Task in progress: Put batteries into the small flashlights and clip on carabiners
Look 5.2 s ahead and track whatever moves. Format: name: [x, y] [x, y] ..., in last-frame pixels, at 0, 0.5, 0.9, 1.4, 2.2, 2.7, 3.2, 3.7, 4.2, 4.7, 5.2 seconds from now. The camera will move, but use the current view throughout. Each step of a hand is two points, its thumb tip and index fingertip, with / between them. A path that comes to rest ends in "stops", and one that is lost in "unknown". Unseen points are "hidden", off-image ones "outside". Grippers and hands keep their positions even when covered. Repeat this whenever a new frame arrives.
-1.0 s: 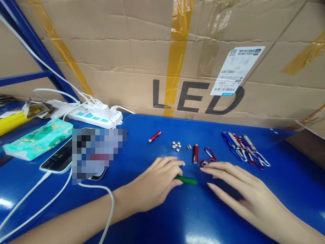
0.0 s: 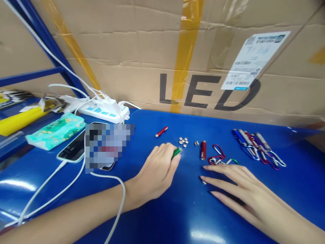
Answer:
green flashlight body: [176, 153] [186, 174] [188, 174] [192, 184] [203, 202] [191, 185] [183, 182] [185, 173] [187, 174] [187, 177] [187, 177]
silver button battery: [204, 182] [208, 186] [211, 188] [218, 183] hidden hidden hidden hidden hidden hidden hidden
silver button battery: [184, 145] [184, 145] [184, 145] [184, 145] [184, 145] [184, 145] [188, 152] [192, 161] [198, 171] [196, 177] hidden
left hand: [176, 153]/[178, 160] [192, 178]/[188, 179] [193, 176]/[191, 177] [201, 185]/[194, 189] [212, 210]/[204, 209] [199, 186]/[190, 193] [193, 179]/[181, 188] [194, 176]/[189, 178] [195, 179]/[192, 179] [197, 185]/[192, 180] [195, 183]/[191, 179]
right hand: [216, 193]/[201, 180] [216, 192]/[203, 185] [213, 191]/[209, 187] [226, 190]/[220, 186] [224, 211]/[211, 209] [205, 172]/[198, 154] [192, 168]/[186, 158] [198, 174]/[194, 172] [202, 176]/[199, 171] [207, 189]/[200, 186] [203, 187]/[196, 188]

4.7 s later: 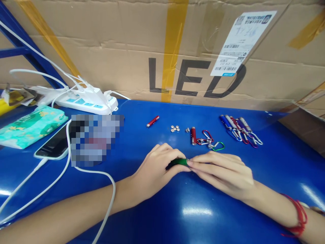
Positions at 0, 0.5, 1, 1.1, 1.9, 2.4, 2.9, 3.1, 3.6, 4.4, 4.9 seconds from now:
green flashlight body: [179, 162] [179, 162] [178, 160] [178, 158] [178, 160] [179, 162] [180, 164] [180, 165] [182, 170] [179, 160] [176, 156]
silver button battery: [178, 129] [178, 129] [178, 129] [178, 129] [176, 129] [177, 138] [178, 141] [177, 143] [178, 146] [181, 152] [184, 151]
left hand: [189, 168]/[184, 164] [187, 166]/[184, 163] [188, 165]/[183, 162] [186, 161]/[181, 161] [186, 161]/[176, 168] [187, 162]/[179, 169] [188, 165]/[182, 171] [190, 167]/[182, 172] [192, 176]/[183, 180] [184, 164]/[185, 166] [180, 157]/[185, 160]
right hand: [198, 170]/[192, 167] [195, 169]/[188, 170] [193, 167]/[185, 164] [196, 161]/[186, 155] [180, 154]/[178, 131] [182, 153]/[179, 139] [184, 156]/[183, 145] [185, 157]/[179, 141] [186, 156]/[180, 148] [184, 154]/[181, 150] [194, 159]/[189, 153]

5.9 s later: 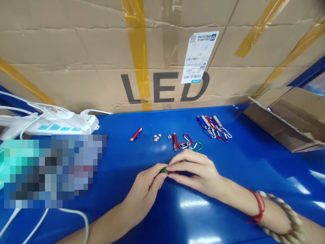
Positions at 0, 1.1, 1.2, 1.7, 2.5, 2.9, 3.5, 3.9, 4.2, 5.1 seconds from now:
green flashlight body: [163, 171] [157, 169] [157, 168] [158, 170] [163, 173] [165, 178] [166, 177] [166, 178] [164, 175] [155, 172]
silver flashlight end cap: [170, 137] hidden hidden hidden [173, 173] [175, 178] [174, 178] [175, 177] [175, 174] [164, 164]
left hand: [164, 170]/[168, 180] [162, 167]/[167, 170] [162, 167]/[167, 168] [162, 170]/[168, 169] [169, 175]/[170, 173] [168, 176]/[171, 180] [169, 177]/[170, 179] [171, 179]/[173, 178] [169, 177]/[171, 176] [160, 167]/[154, 183]
right hand: [171, 175]/[168, 171] [170, 160]/[164, 154] [171, 158]/[166, 155] [174, 155]/[171, 155] [170, 172]/[172, 171] [167, 179]/[174, 178] [169, 185]/[175, 183] [173, 187]/[175, 183] [172, 181]/[177, 182] [182, 149]/[191, 133]

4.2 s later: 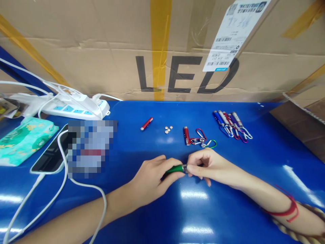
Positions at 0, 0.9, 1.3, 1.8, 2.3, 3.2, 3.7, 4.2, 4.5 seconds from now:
green flashlight body: [176, 169] [166, 164] [166, 164] [165, 162] [166, 163] [168, 165] [166, 162] [165, 161] [163, 158]
green carabiner: [211, 144] [211, 144] [210, 146] [204, 141] [189, 168] [184, 176] [182, 172] [186, 172] [181, 168]
silver flashlight end cap: [185, 169] [175, 157] [176, 157] [174, 155] [171, 151] [171, 151] [169, 148] [168, 147] [165, 144]
left hand: [182, 172]/[183, 170] [172, 160]/[165, 175] [172, 160]/[164, 175] [172, 158]/[164, 173] [181, 162]/[171, 173] [185, 170]/[177, 171] [189, 167]/[174, 167] [191, 176]/[173, 166] [180, 161]/[171, 164]
right hand: [185, 177]/[188, 177] [195, 145]/[207, 129] [198, 147]/[200, 138] [206, 143]/[202, 136] [188, 168]/[188, 165] [188, 171]/[180, 164] [191, 176]/[182, 171] [190, 174]/[183, 171] [187, 173]/[183, 169]

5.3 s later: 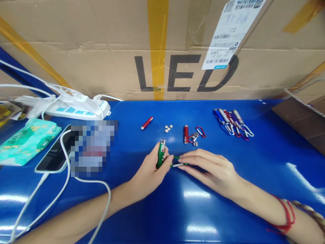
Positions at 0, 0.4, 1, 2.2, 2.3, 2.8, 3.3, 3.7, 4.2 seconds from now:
green flashlight body: [161, 155] [165, 159] [168, 159] [168, 153] [168, 153] [163, 156] [163, 157] [166, 160] [164, 160]
green carabiner: [178, 161] [178, 164] [180, 160] [182, 158] [184, 155] [179, 154] [179, 160] stops
silver flashlight end cap: [163, 142] [169, 147] [172, 151] [169, 149] [168, 147] [165, 145] [166, 147] [170, 153] [168, 151]
left hand: [173, 154]/[165, 161] [175, 158]/[168, 164] [177, 160]/[170, 169] [168, 147]/[166, 166] [168, 146]/[166, 164] [177, 156]/[177, 155] [174, 155]/[167, 162] [179, 161]/[169, 167] [177, 160]/[165, 165]
right hand: [185, 169]/[179, 162] [181, 172]/[175, 161] [187, 165]/[180, 159] [187, 165]/[177, 158] [187, 161]/[177, 154] [185, 153]/[176, 160] [182, 166]/[171, 149] [182, 169]/[171, 160] [181, 167]/[170, 161]

